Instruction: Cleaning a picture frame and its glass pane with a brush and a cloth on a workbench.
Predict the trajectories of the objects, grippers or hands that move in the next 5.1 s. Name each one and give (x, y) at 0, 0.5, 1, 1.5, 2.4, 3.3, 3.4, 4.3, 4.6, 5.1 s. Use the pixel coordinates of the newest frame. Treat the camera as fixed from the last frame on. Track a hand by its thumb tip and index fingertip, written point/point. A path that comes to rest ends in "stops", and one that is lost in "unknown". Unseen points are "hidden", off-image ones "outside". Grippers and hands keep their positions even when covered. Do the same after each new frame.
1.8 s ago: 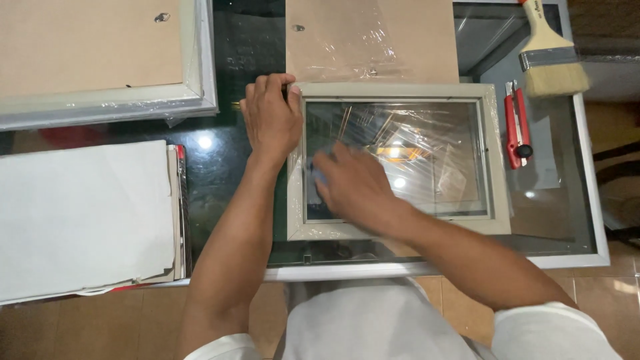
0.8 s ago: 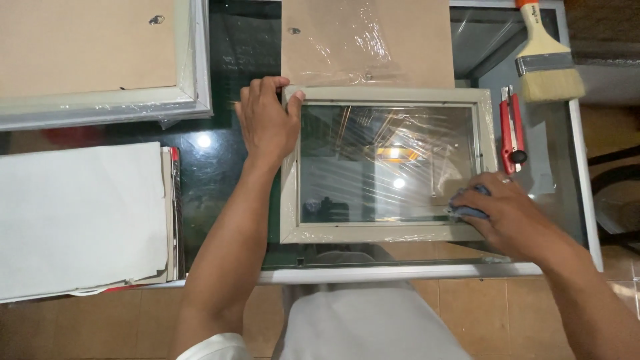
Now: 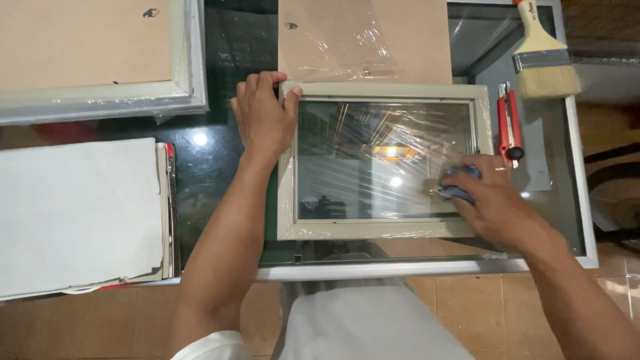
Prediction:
blue cloth: (457, 183) (354, 184) (355, 159) (462, 161) (443, 157) (446, 150) (415, 156) (334, 134) (385, 135) (311, 130)
right hand: (454, 202)/(448, 187) (359, 208)/(349, 191) (355, 181)/(349, 163) (454, 175)/(456, 151) (435, 178)/(435, 151) (438, 172)/(430, 159) (393, 179)/(402, 160) (331, 151)/(331, 124) (384, 154)/(383, 128) (312, 149)/(309, 125)

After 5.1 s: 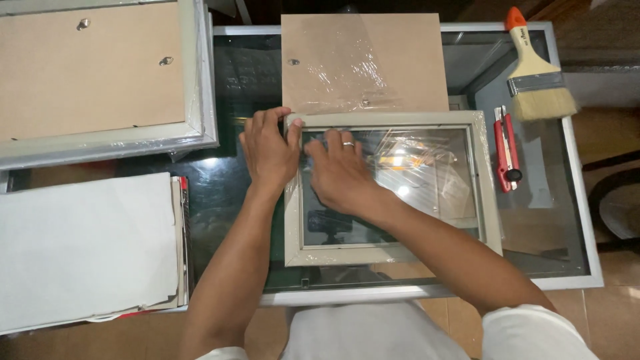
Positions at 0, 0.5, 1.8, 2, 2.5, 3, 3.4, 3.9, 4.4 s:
blue cloth: (314, 155) (417, 146) (319, 215) (318, 194) (416, 136) (458, 213) (324, 210) (455, 188) (366, 170)
right hand: (316, 172)/(313, 150) (412, 162)/(418, 137) (325, 235)/(319, 219) (322, 210)/(316, 195) (414, 158)/(408, 137) (464, 236)/(449, 217) (330, 226)/(319, 212) (445, 200)/(448, 182) (364, 186)/(363, 167)

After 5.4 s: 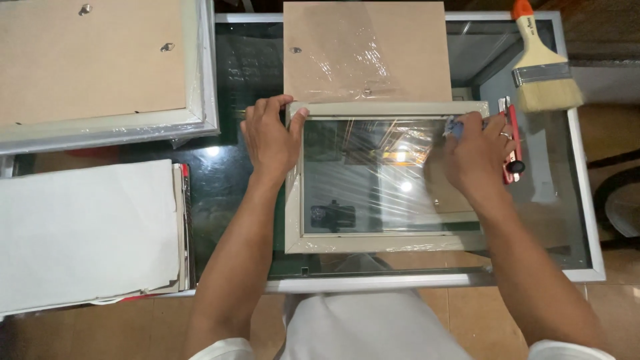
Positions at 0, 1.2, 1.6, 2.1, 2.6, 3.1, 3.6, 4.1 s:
blue cloth: (456, 129) (324, 199) (459, 175) (341, 151) (323, 140) (325, 214) (407, 131) (457, 203)
left hand: (304, 112)/(291, 103) (301, 111)/(290, 102) (300, 111)/(290, 102) (301, 110)/(290, 102) (292, 109)/(290, 101) (293, 109)/(290, 100) (303, 112)/(288, 102) (299, 111)/(287, 101)
right hand: (447, 141)/(461, 125) (322, 209)/(319, 192) (456, 189)/(460, 168) (345, 166)/(340, 147) (327, 149)/(321, 129) (337, 232)/(320, 216) (404, 141)/(401, 131) (459, 223)/(445, 204)

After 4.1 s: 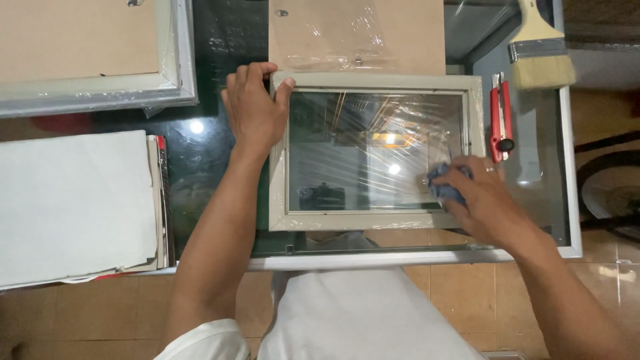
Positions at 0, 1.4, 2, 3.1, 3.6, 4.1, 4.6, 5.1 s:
blue cloth: (447, 184) (337, 150) (299, 133) (445, 114) (372, 128) (299, 155) (447, 162) (443, 110)
left hand: (287, 82)/(274, 70) (288, 82)/(275, 69) (289, 82)/(274, 68) (284, 81)/(274, 72) (283, 79)/(273, 71) (282, 77)/(272, 70) (324, 218)/(283, 144) (333, 233)/(285, 173)
right hand: (448, 204)/(436, 184) (351, 168)/(328, 169) (300, 147)/(299, 120) (437, 130)/(453, 107) (371, 150)/(372, 123) (299, 168)/(294, 147) (444, 181)/(443, 156) (444, 128)/(445, 103)

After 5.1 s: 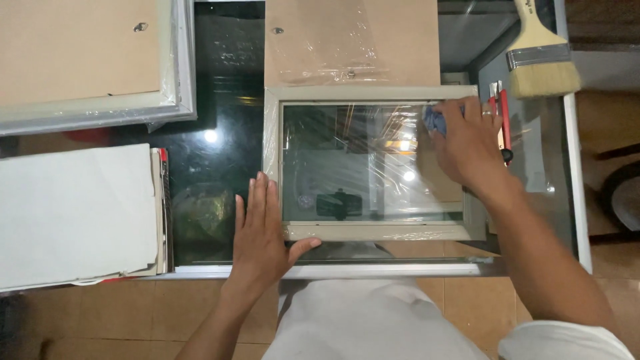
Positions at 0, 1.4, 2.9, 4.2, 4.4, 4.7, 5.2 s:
blue cloth: (435, 119) (344, 201) (445, 183) (379, 109) (464, 111) (316, 112) (378, 125)
left hand: (321, 241)/(273, 182) (316, 186)/(280, 122) (316, 176)/(277, 112) (386, 118)/(385, 107) (447, 132)/(453, 105) (316, 116)/(302, 93) (457, 129)/(453, 125)
right hand: (436, 137)/(438, 112) (355, 219)/(349, 206) (446, 198)/(438, 176) (472, 103)/(459, 87) (471, 100)/(469, 83) (473, 96)/(473, 84) (470, 96)/(465, 87)

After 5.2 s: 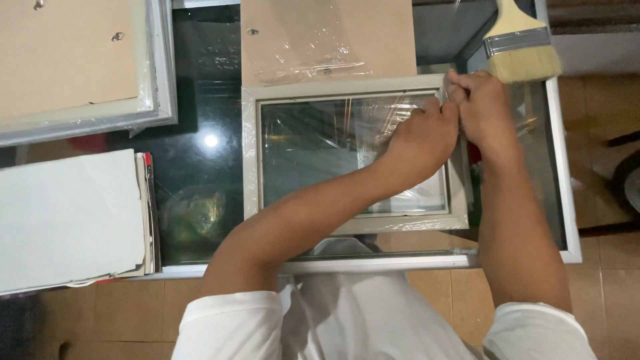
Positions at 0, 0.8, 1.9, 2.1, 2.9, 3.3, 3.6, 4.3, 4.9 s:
blue cloth: (358, 123) (459, 136) (306, 167) (319, 178) (313, 113) (323, 104) (370, 113) (381, 204) (357, 196)
cream picture frame with glass pane: (353, 154) (352, 154) (360, 154) (356, 154) (355, 156) (348, 158) (348, 158) (345, 168) (346, 163)
left hand: (442, 122)/(437, 117) (437, 141)/(438, 130) (298, 172)/(293, 150) (298, 190)/(304, 164) (299, 115)/(296, 107) (333, 107)/(328, 98) (361, 178)/(348, 101) (265, 102)/(263, 88) (268, 104)/(255, 89)
right hand: (454, 87)/(449, 78) (452, 88)/(449, 76) (456, 84)/(452, 83) (453, 83)/(451, 80) (452, 95)/(452, 83) (385, 112)/(378, 66) (372, 124)/(365, 80) (394, 228)/(375, 204) (376, 212)/(349, 187)

